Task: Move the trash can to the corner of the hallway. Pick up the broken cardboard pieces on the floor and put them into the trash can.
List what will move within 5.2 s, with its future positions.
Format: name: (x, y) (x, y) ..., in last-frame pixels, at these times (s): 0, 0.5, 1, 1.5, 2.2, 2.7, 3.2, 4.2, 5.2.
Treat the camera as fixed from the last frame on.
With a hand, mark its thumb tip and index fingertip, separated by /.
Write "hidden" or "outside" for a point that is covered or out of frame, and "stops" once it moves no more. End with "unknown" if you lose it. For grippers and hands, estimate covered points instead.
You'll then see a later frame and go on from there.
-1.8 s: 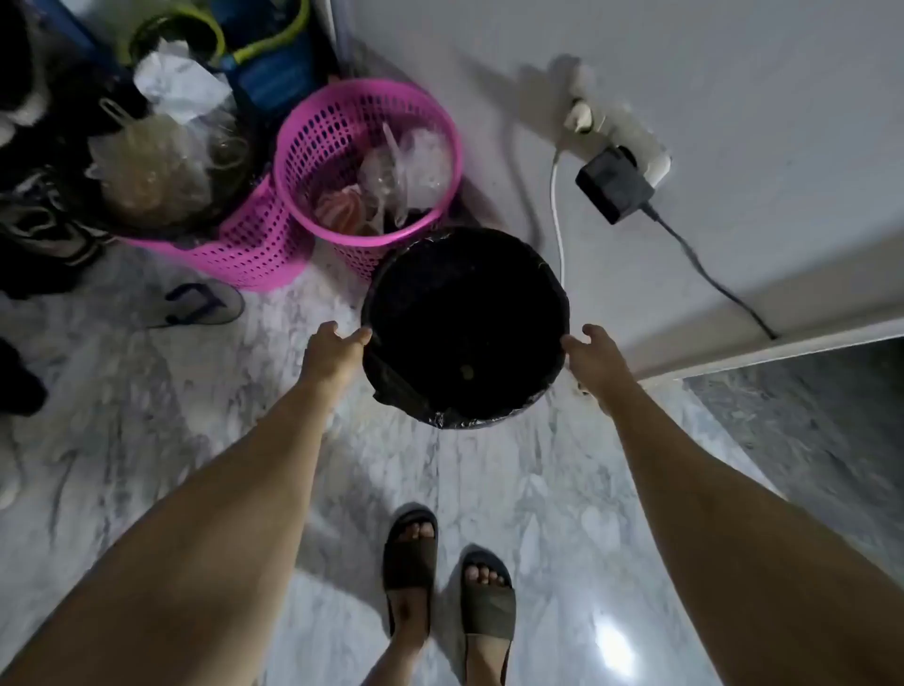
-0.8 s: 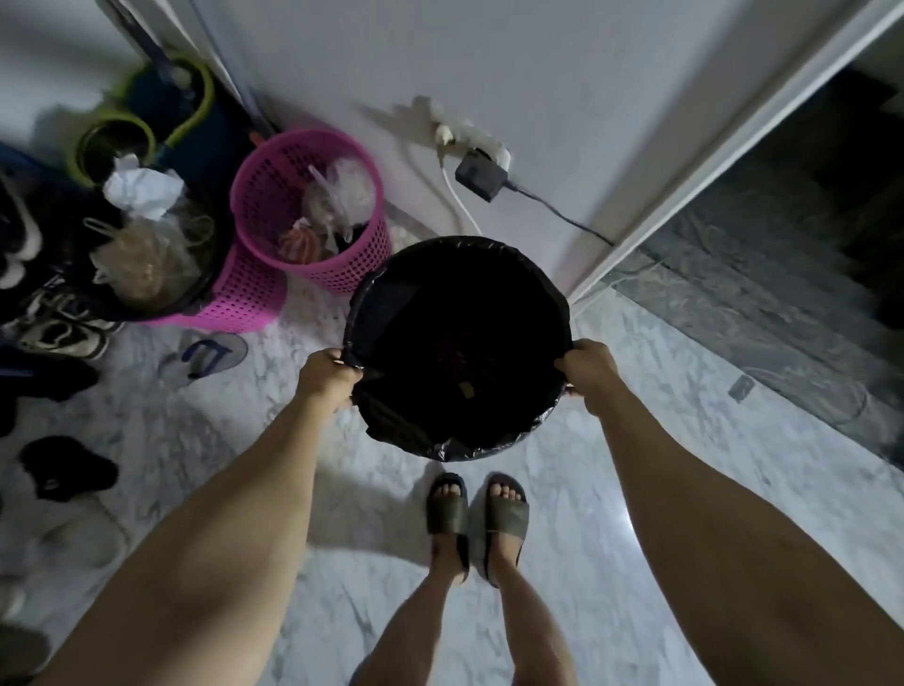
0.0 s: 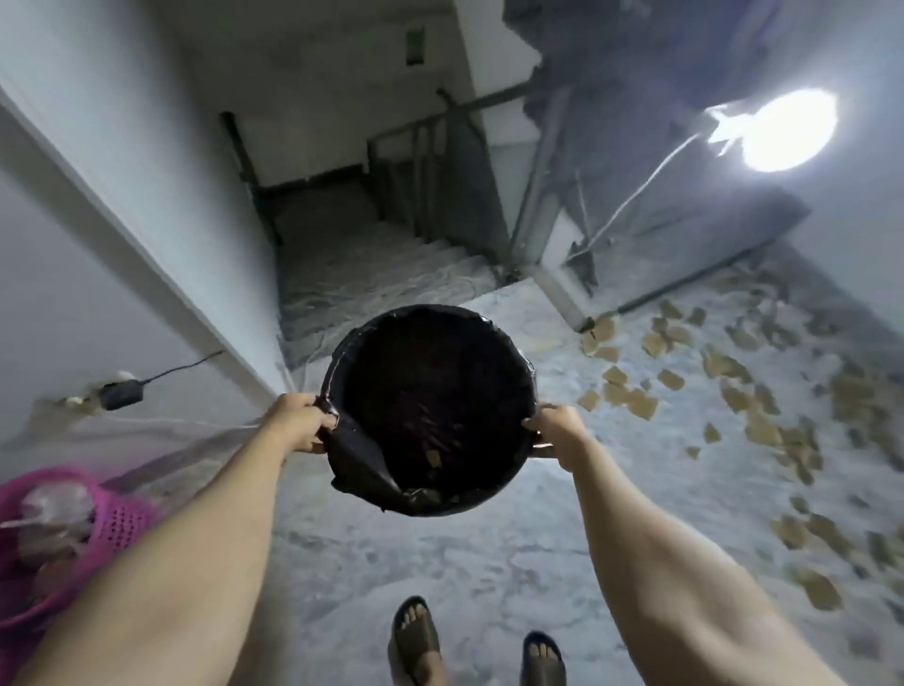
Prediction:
pink trash can with black liner: (429, 409) (862, 561) outside outside outside outside outside outside outside
left hand: (329, 427)/(335, 416) (754, 498)/(768, 499) outside outside outside outside outside outside outside
right hand: (529, 430)/(523, 421) outside outside outside outside outside outside outside outside

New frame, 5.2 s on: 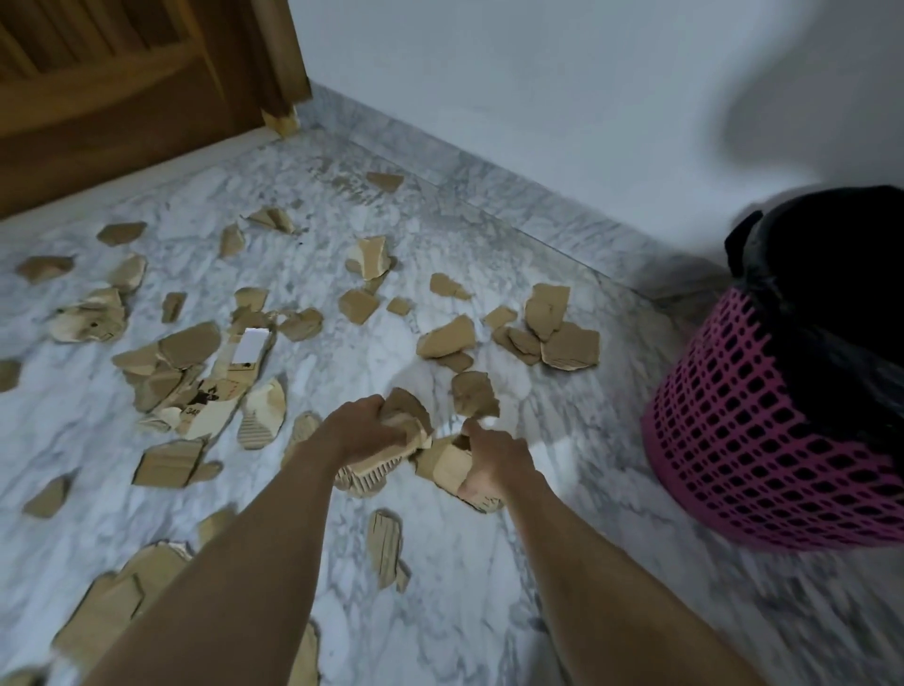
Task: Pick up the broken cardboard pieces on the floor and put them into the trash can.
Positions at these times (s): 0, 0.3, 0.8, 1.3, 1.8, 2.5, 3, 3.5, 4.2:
bunch of cardboard scraps with PICO print: (384, 443) (395, 455) (413, 463) (399, 433) (454, 363) (399, 415) (387, 458) (316, 445) (328, 427)
bunch of plain brown cardboard scraps: (455, 467) (480, 408) (478, 396) (471, 407) (543, 385) (515, 410) (480, 403) (431, 381) (434, 378)
left hand: (405, 433)/(389, 420) (421, 459)/(404, 415) (428, 477)/(422, 411) (419, 434)/(407, 415) (475, 359)/(451, 326) (429, 406)/(405, 397) (403, 440)/(378, 431) (330, 421)/(292, 421) (345, 403)/(300, 402)
right hand: (468, 485)/(468, 433) (496, 430)/(497, 411) (474, 405)/(498, 354) (474, 433)/(478, 372) (547, 394)/(570, 365) (517, 425)/(524, 410) (474, 424)/(486, 402) (429, 392)/(450, 347) (442, 382)/(444, 363)

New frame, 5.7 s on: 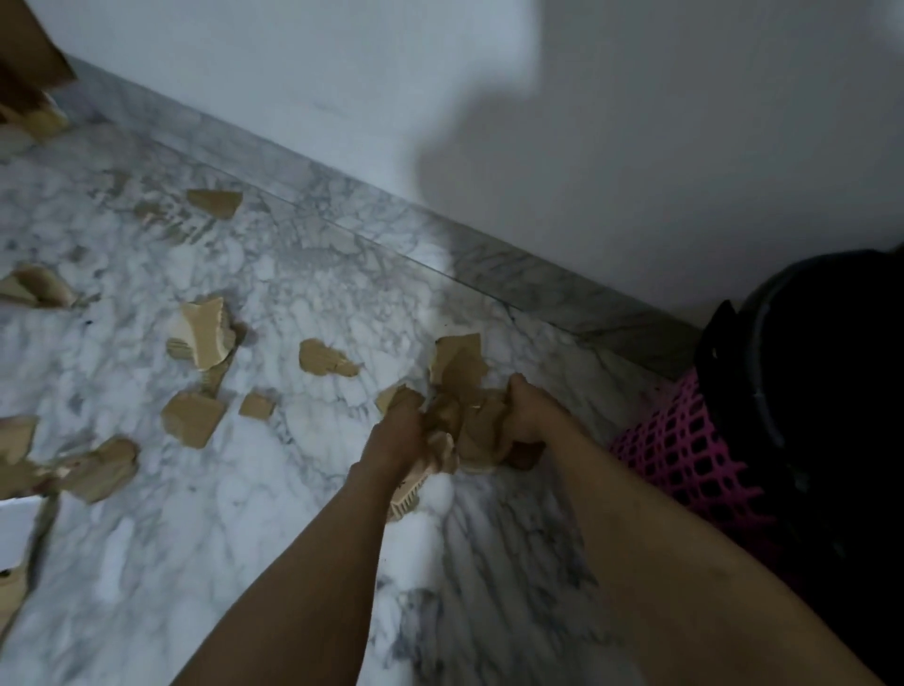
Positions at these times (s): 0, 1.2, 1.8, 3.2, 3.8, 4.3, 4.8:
bunch of cardboard scraps with PICO print: (421, 453) (372, 446) (309, 417) (137, 474) (137, 468) (43, 495) (65, 533)
bunch of plain brown cardboard scraps: (487, 424) (446, 378) (423, 344) (235, 422) (170, 339) (177, 351) (138, 360)
left hand: (434, 459)/(427, 429) (400, 443)/(369, 407) (330, 422)/(300, 392) (153, 454)/(87, 459) (156, 471)/(104, 450) (91, 467)/(72, 442) (101, 534)/(23, 509)
right hand: (488, 433)/(508, 398) (443, 396)/(493, 345) (412, 365)/(428, 344) (241, 447)/(243, 399) (145, 372)/(207, 321) (174, 370)/(215, 321) (154, 398)/(150, 370)

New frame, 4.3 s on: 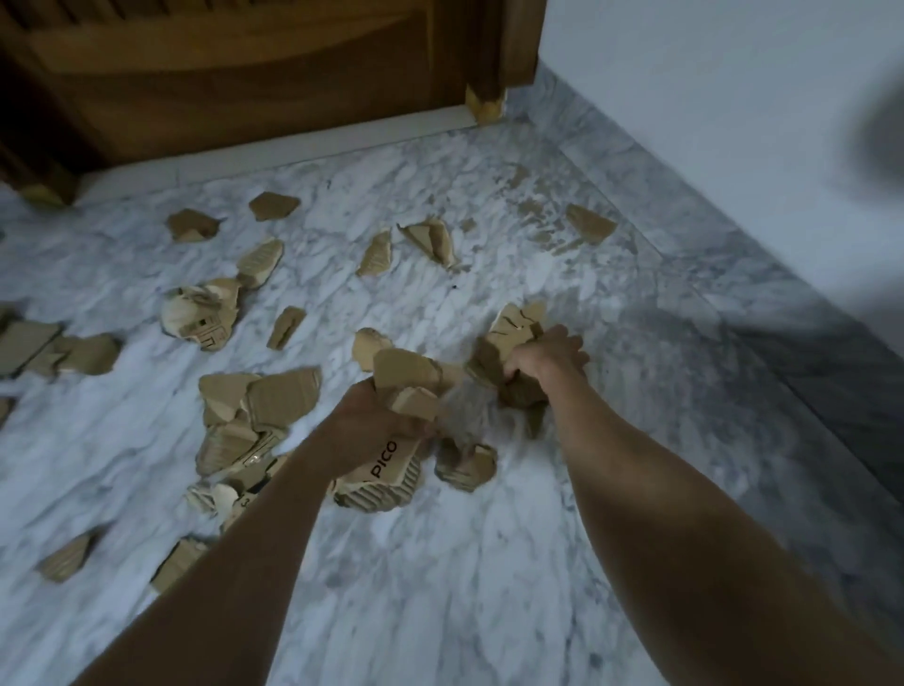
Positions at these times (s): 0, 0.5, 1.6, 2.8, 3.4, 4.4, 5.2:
bunch of cardboard scraps with PICO print: (393, 431) (378, 461) (396, 431) (261, 564) outside outside outside
bunch of plain brown cardboard scraps: (511, 354) (504, 358) (513, 388) (374, 449) (319, 539) outside outside
left hand: (433, 432)/(425, 398) (398, 482)/(365, 422) (413, 448)/(382, 391) (288, 547)/(265, 507) (122, 677)/(106, 652) outside outside
right hand: (505, 371)/(552, 342) (498, 400)/(505, 371) (505, 427)/(549, 373) (362, 476)/(394, 437) (320, 594)/(321, 555) outside outside

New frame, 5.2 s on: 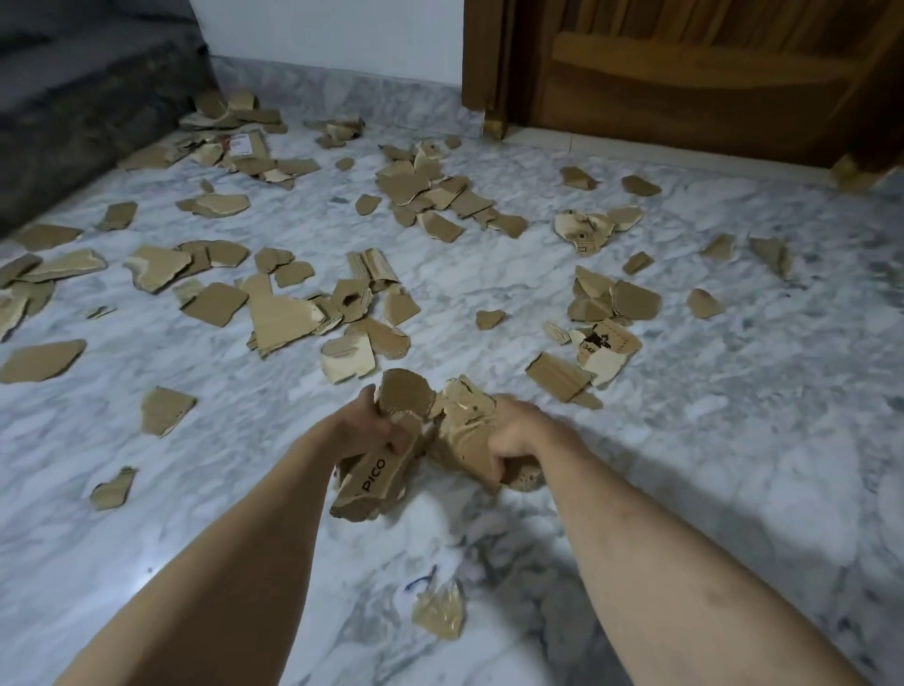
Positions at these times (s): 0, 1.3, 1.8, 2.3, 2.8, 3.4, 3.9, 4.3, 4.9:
bunch of cardboard scraps with PICO print: (384, 446) (409, 493) (415, 553) (439, 634) (432, 609) (442, 543) (434, 397) (425, 404) (489, 397)
bunch of plain brown cardboard scraps: (477, 431) (533, 356) (531, 371) (566, 447) (555, 446) (559, 443) (589, 352) (587, 342) (624, 356)
left hand: (405, 448)/(393, 414) (433, 498)/(448, 477) (436, 556)/(435, 519) (443, 657)/(448, 595) (430, 617)/(443, 582) (452, 548)/(456, 516) (451, 398)/(435, 389) (440, 400)/(409, 396) (508, 394)/(494, 387)
right hand: (493, 476)/(494, 407) (531, 400)/(546, 359) (541, 418)/(558, 385) (563, 509)/(577, 446) (556, 500)/(569, 452) (551, 488)/(558, 450) (588, 386)/(627, 322) (577, 372)/(622, 323) (611, 378)/(627, 360)

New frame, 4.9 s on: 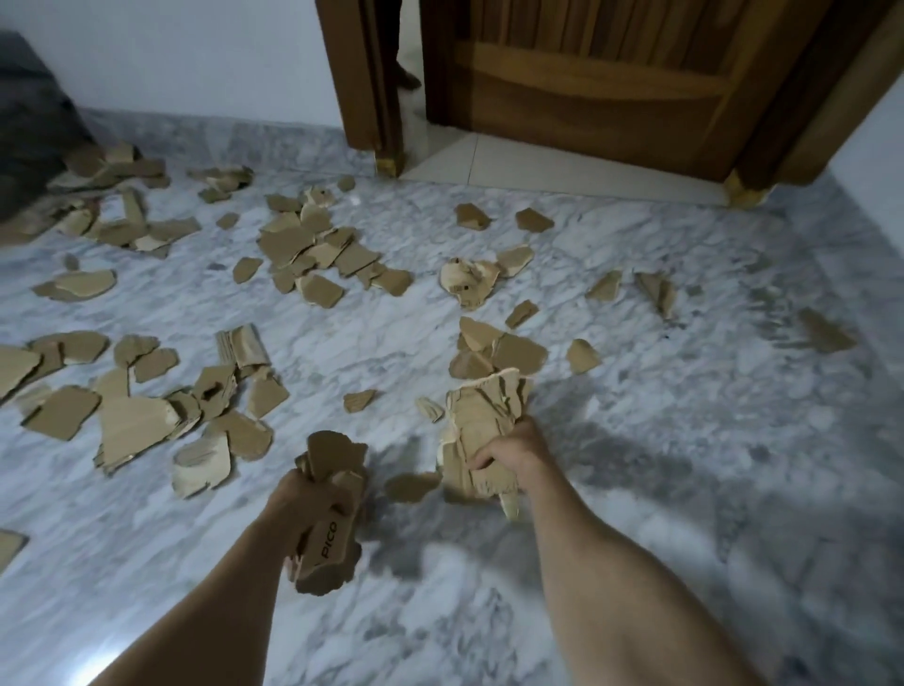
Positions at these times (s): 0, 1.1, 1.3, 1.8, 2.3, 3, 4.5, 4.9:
bunch of cardboard scraps with PICO print: (331, 512) (387, 430) (378, 428) (377, 435) (384, 422) (216, 463) (344, 381) (814, 285)
bunch of plain brown cardboard scraps: (483, 438) (498, 374) (482, 355) (463, 358) (467, 377) (307, 390) (442, 353) outside
left hand: (348, 508)/(340, 496) (404, 417)/(371, 408) (394, 420)/(364, 407) (392, 429)/(369, 416) (405, 415)/(388, 414) (234, 442)/(184, 459) (366, 382)/(370, 374) outside/(884, 304)
right hand: (463, 470)/(492, 438) (492, 404)/(510, 379) (482, 381)/(494, 361) (450, 380)/(498, 333) (453, 396)/(485, 373) (294, 422)/(319, 387) (427, 382)/(448, 378) outside

